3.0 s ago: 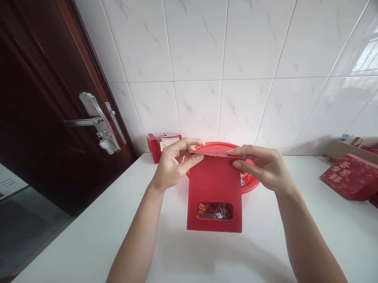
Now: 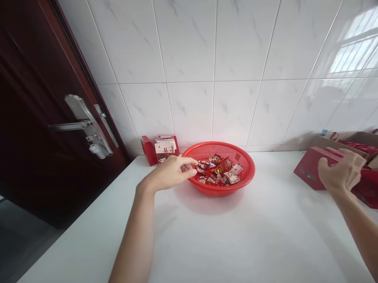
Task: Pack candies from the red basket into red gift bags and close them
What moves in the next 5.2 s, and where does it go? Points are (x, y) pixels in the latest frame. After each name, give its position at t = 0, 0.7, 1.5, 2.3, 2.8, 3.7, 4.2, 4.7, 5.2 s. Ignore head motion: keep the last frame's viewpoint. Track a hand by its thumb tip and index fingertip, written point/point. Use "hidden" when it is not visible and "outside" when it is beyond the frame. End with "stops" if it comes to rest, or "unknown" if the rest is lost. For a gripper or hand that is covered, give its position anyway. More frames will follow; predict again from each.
open red gift bag: (148, 150) (150, 154) (147, 156) (150, 185) (212, 226) (211, 216) stops
left hand: (196, 170)/(200, 167) (150, 146)/(151, 140) (142, 147)/(141, 151) (156, 164)/(155, 170) (231, 202)/(227, 208) (196, 186)/(192, 198) (197, 192)/(194, 202) unknown
right hand: (318, 157)/(322, 146) (210, 251)/(206, 262) (212, 256)/(205, 264) (215, 241)/(208, 239) (218, 234)/(216, 202) (218, 228)/(216, 204) (242, 193)/(236, 187) (230, 168)/(220, 166) (224, 164)/(224, 163)

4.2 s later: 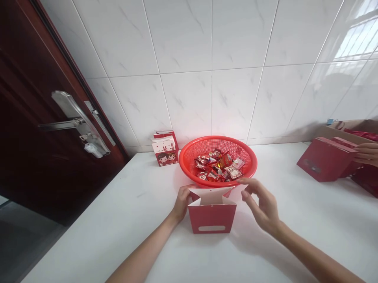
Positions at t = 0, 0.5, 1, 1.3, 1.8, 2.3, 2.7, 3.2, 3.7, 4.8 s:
red wrapped candies: hidden hidden hidden hidden (223, 151) (226, 153) (223, 155) (218, 157) (219, 160) (206, 156)
right hand: (244, 188)/(238, 182) (231, 162)/(221, 160) (225, 158)/(225, 157) (223, 164)/(226, 160) (220, 145)/(224, 148) (224, 148)/(229, 153) (225, 154)/(228, 154) (222, 164)/(222, 163) (218, 164)/(220, 162) (212, 157)/(202, 153)

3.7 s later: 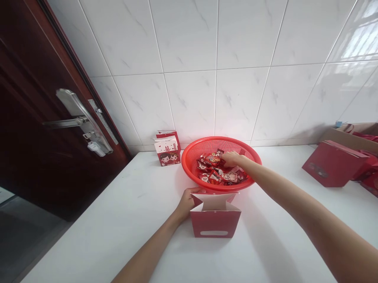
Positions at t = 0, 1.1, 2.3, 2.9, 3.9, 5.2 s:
red wrapped candies: (221, 161) (209, 158) (208, 161) (209, 157) stops
left hand: (203, 201)/(206, 196) (211, 150)/(212, 158) (211, 157)/(210, 153) (213, 157)/(211, 155) stops
right hand: (220, 166)/(223, 164) (216, 159)/(205, 154) (211, 164)/(204, 153) (212, 158)/(212, 156) (215, 159)/(218, 163) (226, 169)/(221, 160)

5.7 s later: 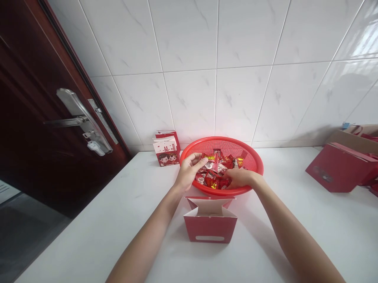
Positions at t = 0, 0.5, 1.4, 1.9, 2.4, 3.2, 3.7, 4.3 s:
left hand: (210, 159)/(205, 158) (210, 158)/(205, 157) (209, 157)/(207, 156) (209, 157)/(207, 159) (215, 164)/(213, 154) (214, 160)/(211, 156) (212, 159)/(210, 154) (210, 158)/(208, 151)
right hand: (227, 191)/(225, 187) (224, 184)/(229, 181) (221, 162)/(228, 163) (224, 154)/(225, 156) (211, 157)/(218, 161) (230, 189)/(226, 189) (218, 165)/(227, 172) (222, 165)/(229, 172)

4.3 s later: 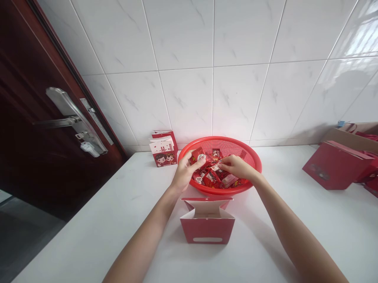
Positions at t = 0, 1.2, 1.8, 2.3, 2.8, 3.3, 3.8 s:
red wrapped candies: (198, 156) (197, 155) (190, 153) (177, 224) (177, 230) (177, 238) (178, 230)
long pink and white candy packet: (229, 180) (226, 161) (222, 152) (249, 176) (216, 204) hidden hidden
left hand: (207, 158)/(205, 151) (206, 157)/(204, 150) (199, 156)/(197, 147) (181, 239)/(190, 212) (185, 249)/(199, 227) (179, 265)/(198, 240) (179, 253)/(196, 229)
right hand: (220, 165)/(227, 172) (235, 162)/(234, 167) (233, 146)/(231, 153) (246, 171)/(246, 166) (211, 204)/(212, 208) (214, 193)/(229, 200) (219, 191)/(217, 201)

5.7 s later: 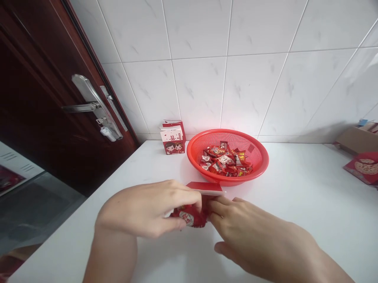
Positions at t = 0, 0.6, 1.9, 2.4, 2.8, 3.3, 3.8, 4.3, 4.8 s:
open red gift bag: (206, 198) (210, 186) (209, 198) (207, 203) stops
red wrapped candies: (190, 215) (195, 186) (197, 180) (198, 178) stops
long pink and white candy packet: hidden hidden (225, 150) (224, 162) (226, 158) (224, 147) (224, 148) (222, 152) (220, 154)
left hand: (186, 223)/(193, 226) (196, 193)/(198, 187) (198, 191)/(205, 180) (199, 187)/(210, 174) (199, 186)/(209, 174) (199, 187)/(208, 174) (200, 186)/(211, 173) (201, 185)/(212, 172) (202, 183)/(214, 171)
right hand: (212, 246)/(218, 240) (205, 229)/(206, 212) (240, 139)/(247, 127) (234, 161)/(230, 148) (237, 162)/(247, 167) (230, 160)/(231, 157) (227, 163)/(225, 156) (227, 165)/(225, 160) (224, 169)/(222, 162)

